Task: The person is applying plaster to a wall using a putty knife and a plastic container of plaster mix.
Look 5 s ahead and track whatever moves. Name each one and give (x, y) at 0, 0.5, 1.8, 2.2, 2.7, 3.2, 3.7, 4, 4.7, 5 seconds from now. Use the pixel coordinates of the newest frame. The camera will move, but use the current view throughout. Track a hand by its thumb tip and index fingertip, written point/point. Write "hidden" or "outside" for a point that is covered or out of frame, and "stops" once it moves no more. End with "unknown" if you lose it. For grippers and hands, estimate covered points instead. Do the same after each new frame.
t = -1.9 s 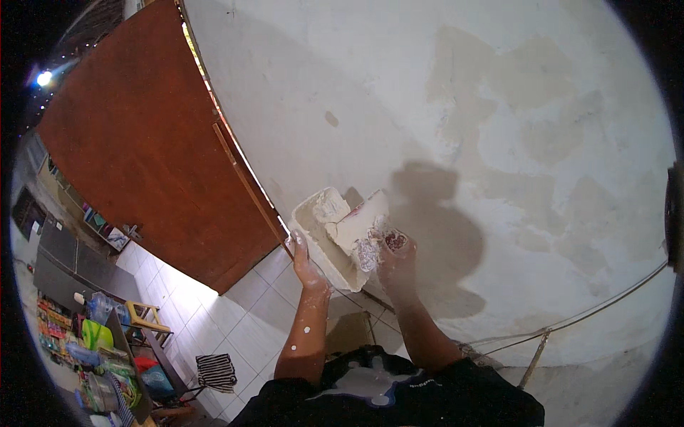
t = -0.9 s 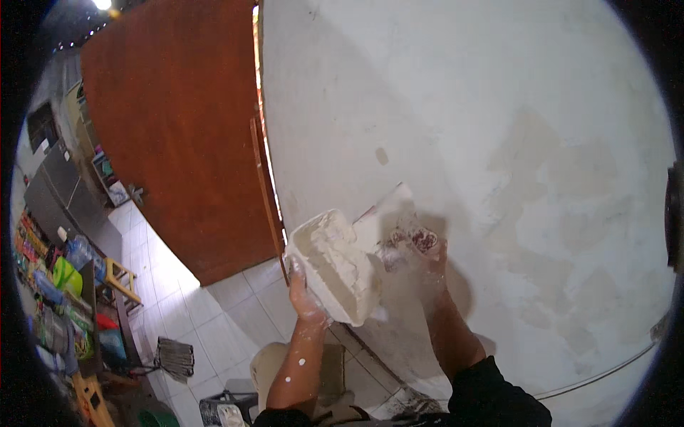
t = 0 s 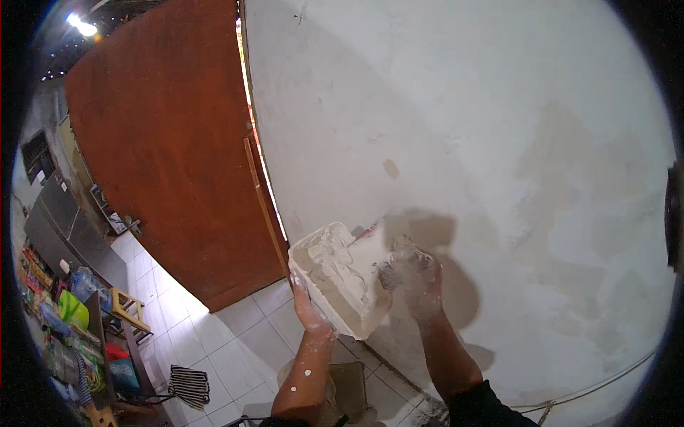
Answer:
white plastic plaster container: (339, 280) (321, 280) hidden hidden hidden hidden hidden hidden hidden hidden
wide plaster-covered putty knife: (378, 250) (401, 244) hidden hidden hidden hidden hidden hidden hidden hidden
left hand: (295, 276)/(314, 254) (264, 275)/(287, 241) unknown
right hand: (411, 270)/(410, 247) (427, 272)/(425, 259) unknown

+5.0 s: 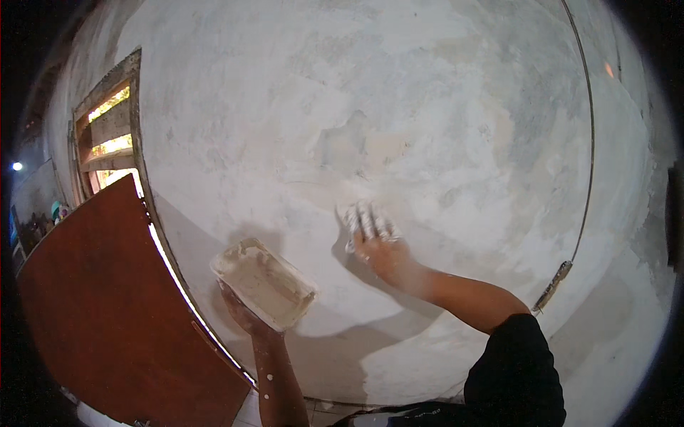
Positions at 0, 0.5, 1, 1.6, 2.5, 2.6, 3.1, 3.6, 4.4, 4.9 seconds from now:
white plastic plaster container: (264, 284) (244, 262) (208, 258) (183, 241) (171, 238) (173, 240) (139, 247) (160, 243) (208, 211) (233, 224)
wide plaster-covered putty knife: (363, 210) (371, 75) (311, 175) (296, 200) (287, 108) (293, 138) (292, 63) (269, 196) (373, 75) (346, 116)
left hand: (223, 286)/(237, 262) (208, 268)/(224, 241) (167, 270)/(186, 238) (149, 243)/(168, 219) (156, 258)/(145, 240) (145, 262)/(148, 241) (120, 260)/(125, 239) (159, 256)/(130, 248) (161, 213)/(182, 194) (198, 221)/(209, 211)
right hand: (362, 229)/(358, 209) (370, 98)/(364, 93) (309, 194)/(306, 183) (289, 226)/(287, 213) (286, 154)/(281, 140) (286, 180)/(278, 157) (282, 98)/(283, 88) (261, 218)/(264, 211) (374, 104)/(372, 90) (343, 153)/(342, 143)

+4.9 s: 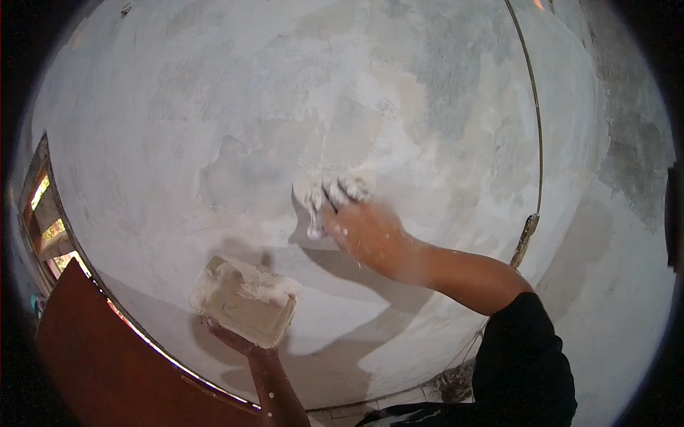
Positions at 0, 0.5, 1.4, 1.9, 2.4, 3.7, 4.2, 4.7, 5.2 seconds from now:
white plastic plaster container: (246, 300) (283, 290) (280, 285) (289, 277) (265, 286) (231, 312) (251, 330) (255, 350) (233, 369)
wide plaster-covered putty knife: (333, 187) (401, 194) (399, 175) (488, 128) (372, 207) (405, 171) (326, 274) (296, 298) (267, 333)
left hand: (215, 310)/(217, 293) (248, 299)/(243, 284) (239, 304)/(240, 282) (244, 296)/(249, 270) (227, 306)/(224, 286) (201, 339)/(203, 317) (221, 348)/(231, 329) (238, 367)/(232, 350) (214, 389)/(210, 368)
right hand: (340, 224)/(335, 213) (405, 220)/(403, 208) (401, 211)/(400, 191) (487, 146)/(493, 128) (374, 238)/(372, 212) (409, 197)/(407, 182) (332, 287)/(328, 274) (318, 303)/(311, 292) (286, 338)/(281, 334)

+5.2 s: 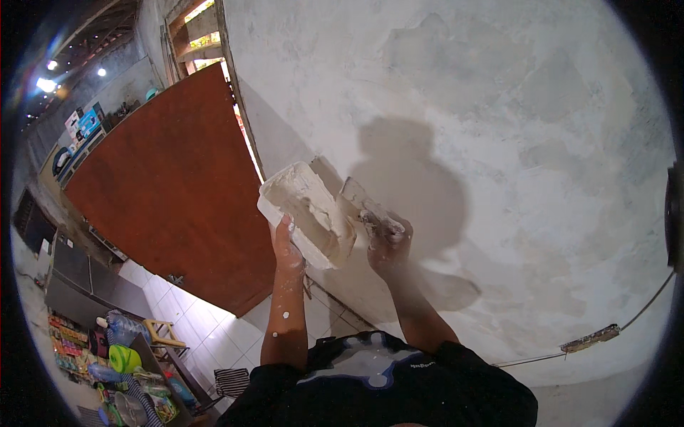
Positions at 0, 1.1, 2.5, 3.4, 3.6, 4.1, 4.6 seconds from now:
white plastic plaster container: (307, 213) (299, 215) (292, 211) (288, 213) (289, 213) (291, 207) (300, 210)
wide plaster-covered putty knife: (361, 206) (375, 193) (380, 192) (356, 212) (355, 212) (353, 222) (380, 201)
left hand: (276, 217)/(288, 200) (274, 214)/(278, 197) (251, 215)/(271, 194) (255, 215)/(271, 195) (257, 215)/(274, 195) (262, 210)/(275, 191) (275, 228)/(285, 205)
right hand: (372, 222)/(371, 216) (394, 205)/(390, 196) (395, 205)/(390, 197) (363, 234)/(375, 222) (358, 230)/(366, 218) (363, 232)/(357, 225) (395, 215)/(398, 206)

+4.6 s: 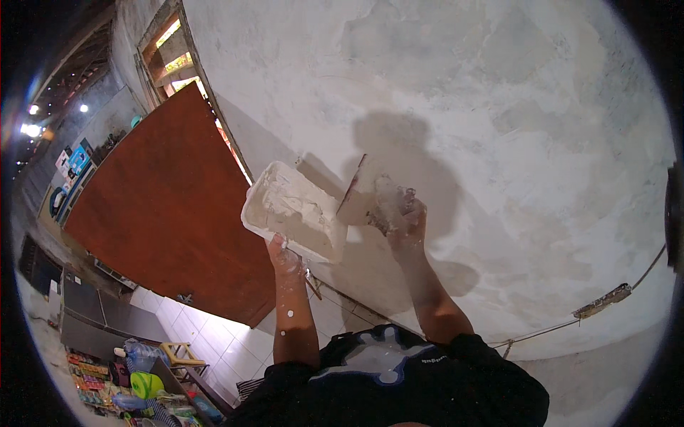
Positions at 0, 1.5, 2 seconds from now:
white plastic plaster container: (294, 212) (305, 211) (319, 191)
wide plaster-covered putty knife: (370, 193) (342, 196) (375, 166)
left hand: (273, 233)/(279, 210) (287, 227)/(293, 204) (290, 196)/(308, 181)
right hand: (386, 205)/(388, 196) (353, 217)/(353, 216) (395, 173)/(392, 162)

